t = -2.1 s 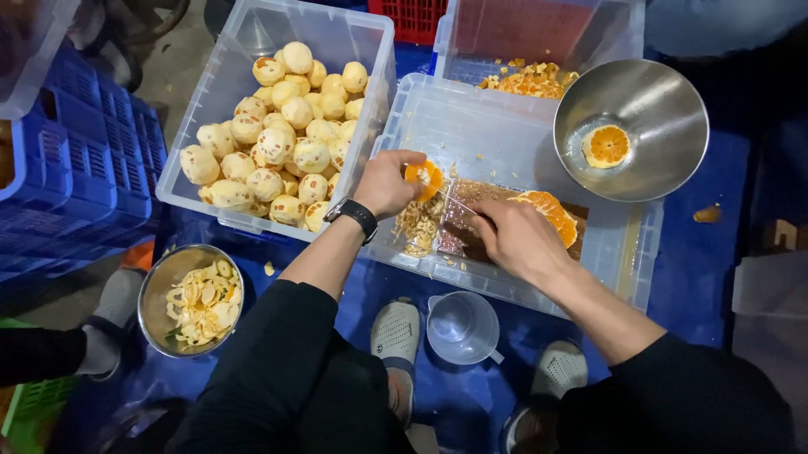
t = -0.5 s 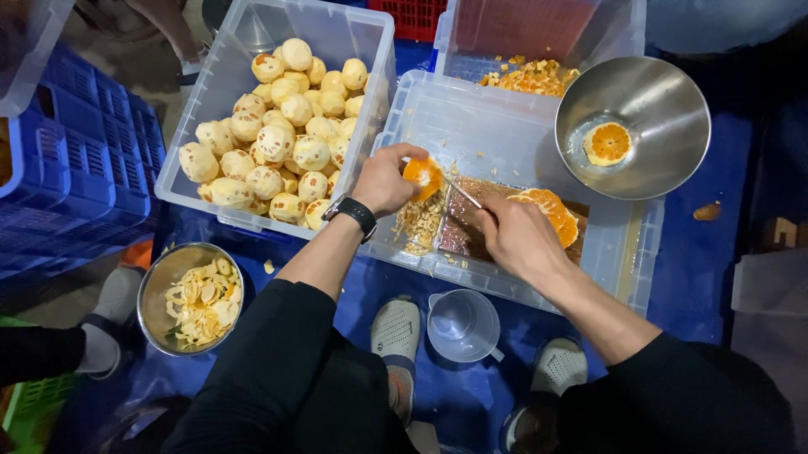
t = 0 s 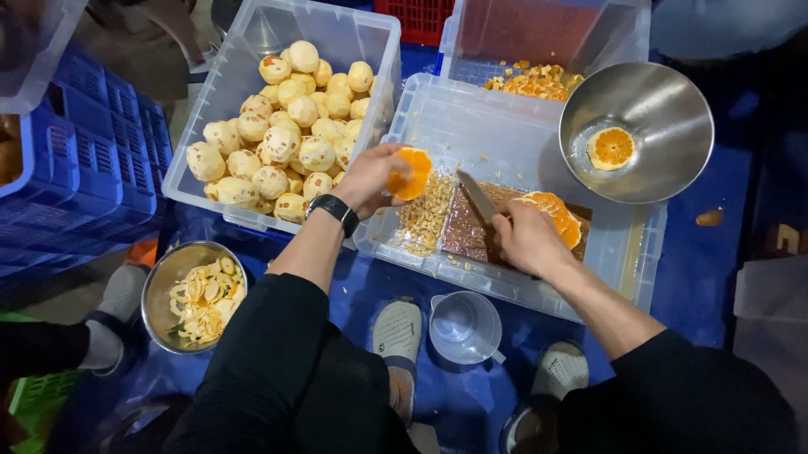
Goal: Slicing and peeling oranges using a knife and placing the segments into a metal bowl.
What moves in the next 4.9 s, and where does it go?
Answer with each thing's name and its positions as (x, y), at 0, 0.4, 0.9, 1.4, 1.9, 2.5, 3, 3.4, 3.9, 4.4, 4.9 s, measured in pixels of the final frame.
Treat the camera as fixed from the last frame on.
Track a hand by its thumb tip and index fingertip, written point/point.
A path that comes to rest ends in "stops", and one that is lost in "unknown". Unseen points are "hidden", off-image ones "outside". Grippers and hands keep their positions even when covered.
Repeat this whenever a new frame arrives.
black-handled knife: (482, 204) (484, 197) (480, 206) (479, 202) (481, 200) (484, 192) (481, 240) (674, 165) (712, 175) (683, 179) (596, 183)
orange slice: (409, 174) (419, 172) (432, 157) (438, 156) (437, 152) (428, 149) (422, 138) (538, 141) (607, 165) stops
orange slice: (535, 206) (535, 206) (535, 206) (535, 206) (535, 206) (535, 206) (535, 206) (535, 206) (535, 206) (532, 223) (517, 172)
left hand: (410, 168)/(411, 149) (427, 162)/(421, 155) (434, 150)/(424, 138) (440, 156)/(431, 136) (441, 148)/(431, 130) (435, 148)/(419, 133) (399, 124)/(405, 126) (540, 140)/(542, 120) (544, 205)/(522, 177) (528, 244)/(508, 210) (515, 166)/(498, 154)
right hand: (490, 220)/(491, 223) (501, 219)/(498, 216) (500, 223)/(493, 230) (494, 221)/(485, 230) (496, 217)/(489, 235) (497, 216)/(495, 205) (501, 257)/(507, 228) (674, 196)/(683, 188) (714, 214)/(724, 202) (687, 205)/(692, 198) (607, 214)/(603, 202)

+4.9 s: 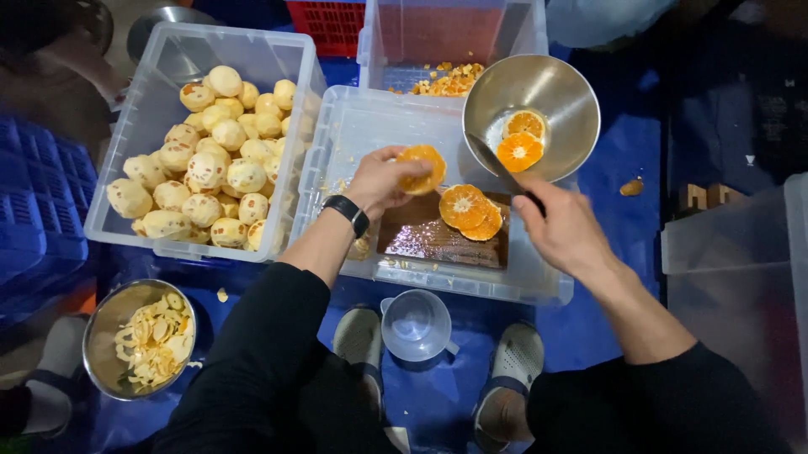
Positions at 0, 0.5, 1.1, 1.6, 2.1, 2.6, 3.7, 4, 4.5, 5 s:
black-handled knife: (499, 169) (440, 170) (411, 154) (413, 150) (407, 148) (410, 153) (412, 160) (410, 166) (423, 158) (412, 172)
orange slice: (420, 169) (384, 154) (367, 145) (367, 139) (365, 138) (365, 137) (359, 131) (358, 130) (363, 138) (361, 142)
left hand: (427, 163)/(414, 154) (381, 136)/(373, 142) (359, 129)/(361, 127) (358, 128)/(358, 126) (355, 129)/(355, 127) (355, 130)/(357, 123) (363, 125)/(355, 122) (363, 125)/(352, 120) (373, 127)/(360, 114) (368, 131)/(354, 120)
right hand: (511, 197)/(509, 186) (462, 189)/(455, 192) (431, 178)/(431, 178) (430, 175)/(428, 176) (427, 172)/(423, 175) (431, 169)/(425, 174) (436, 176)/(432, 170) (434, 183)/(429, 178) (442, 176)/(440, 179) (430, 196)/(428, 192)

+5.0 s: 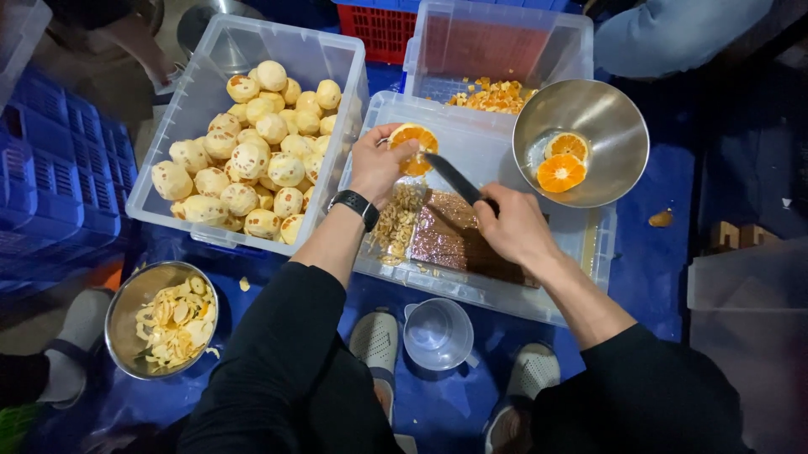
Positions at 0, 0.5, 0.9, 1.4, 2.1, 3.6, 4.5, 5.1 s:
left hand: (417, 139)/(403, 127) (417, 138)/(404, 130) (422, 142)/(410, 131) (423, 144)/(413, 132) (430, 148)/(419, 132) (418, 143)/(411, 127) stops
right hand: (477, 209)/(472, 204) (479, 204)/(476, 203) (489, 196)/(487, 197) (487, 205)/(486, 207) (493, 199)/(486, 198) (495, 201)/(494, 200) (486, 204)/(480, 201) (489, 203)/(483, 199)

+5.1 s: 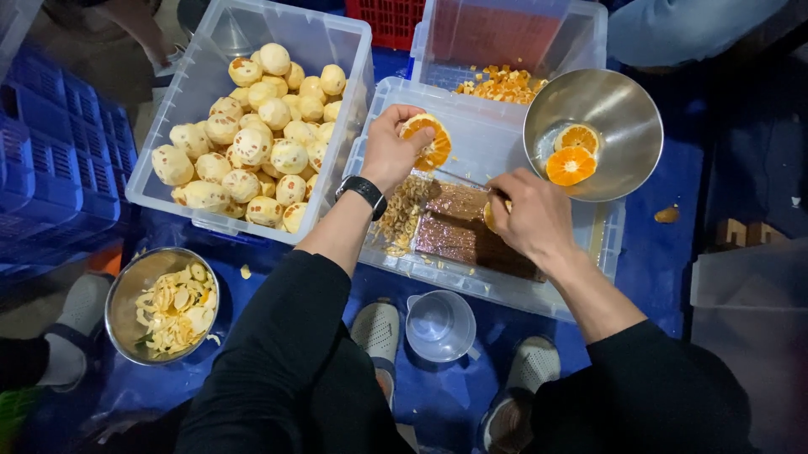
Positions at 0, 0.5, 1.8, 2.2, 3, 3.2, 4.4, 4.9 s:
black-handled knife: (475, 183) (471, 183) (475, 190) (487, 164) (482, 170) (486, 166) (494, 157) (493, 163)
orange slice: (425, 141) (426, 137) (423, 131) (420, 124) (429, 126) (431, 126) (430, 128) (438, 131)
left hand: (428, 129)/(416, 113) (430, 122)/(419, 109) (431, 122)/(417, 123) (430, 118)/(412, 119) (439, 125)/(423, 116) (441, 127)/(426, 117) (437, 124)/(425, 115) (449, 130)/(435, 118)
right hand: (496, 195)/(490, 191) (490, 202)/(489, 196) (485, 204)/(482, 194) (504, 183)/(503, 180) (498, 190)/(496, 192) (504, 184)/(503, 186) (513, 177)/(509, 181) (509, 185)/(509, 187)

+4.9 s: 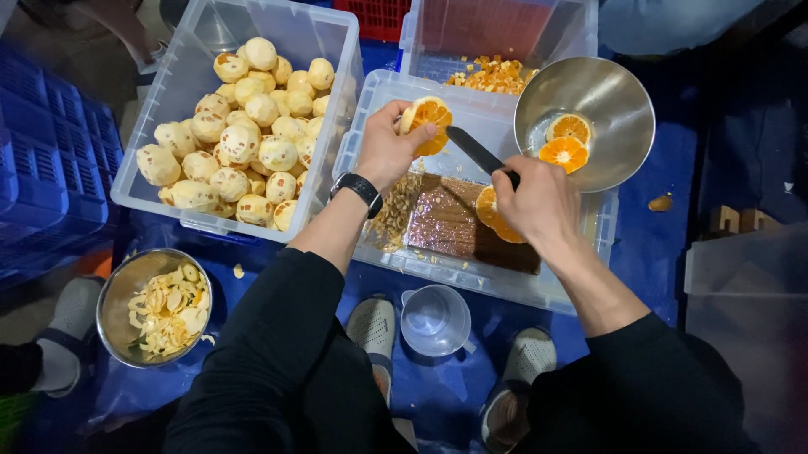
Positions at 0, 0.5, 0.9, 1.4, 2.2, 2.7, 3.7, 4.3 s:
black-handled knife: (482, 156) (481, 157) (473, 163) (472, 161) (473, 188) (441, 239) (496, 186) (487, 167)
orange slice: (427, 125) (425, 126) (428, 125) (426, 128) (403, 133) (405, 136) (463, 150) (428, 154)
left hand: (437, 123)/(423, 111) (432, 123)/(422, 109) (433, 123)/(424, 108) (431, 126)/(422, 112) (382, 101)/(397, 117) (406, 134)/(401, 125) (446, 166)/(437, 120) (436, 148)/(418, 126)
right hand: (499, 178)/(499, 180) (496, 179)/(495, 181) (483, 181)/(484, 194) (487, 182)/(488, 184) (488, 219)/(489, 211) (460, 273)/(459, 263) (492, 193)/(491, 184) (509, 176)/(505, 184)

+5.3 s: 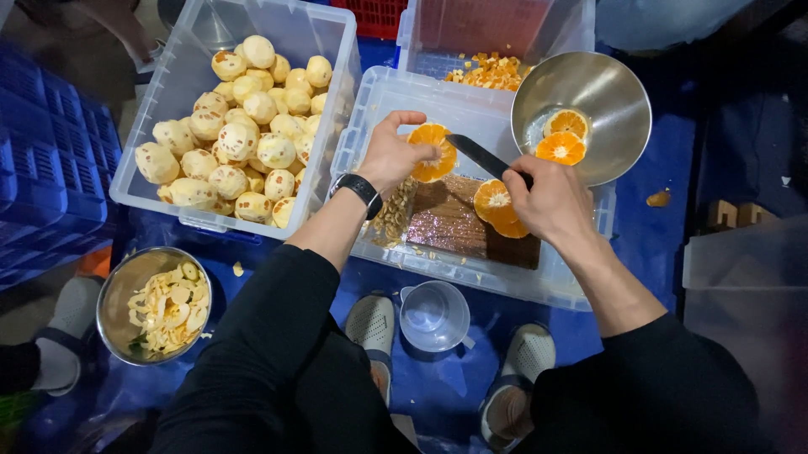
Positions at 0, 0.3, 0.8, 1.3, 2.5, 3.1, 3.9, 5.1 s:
black-handled knife: (486, 159) (482, 162) (479, 161) (482, 153) (481, 153) (477, 150) (466, 165) (477, 152)
orange slice: (431, 153) (432, 152) (418, 138) (424, 139) (423, 130) (427, 129) (413, 122) (423, 123)
left hand: (435, 149)/(416, 117) (438, 147)/(419, 117) (416, 135)/(404, 114) (433, 136)/(411, 108) (436, 130)/(409, 102) (437, 126)/(413, 102) (428, 121)/(410, 107) (434, 128)/(425, 106)
right hand: (511, 172)/(507, 176) (507, 171)/(503, 174) (503, 172)/(499, 176) (506, 164)/(500, 169) (503, 167)/(500, 169) (497, 163)/(498, 169) (484, 187)/(482, 189) (493, 171)/(490, 175)

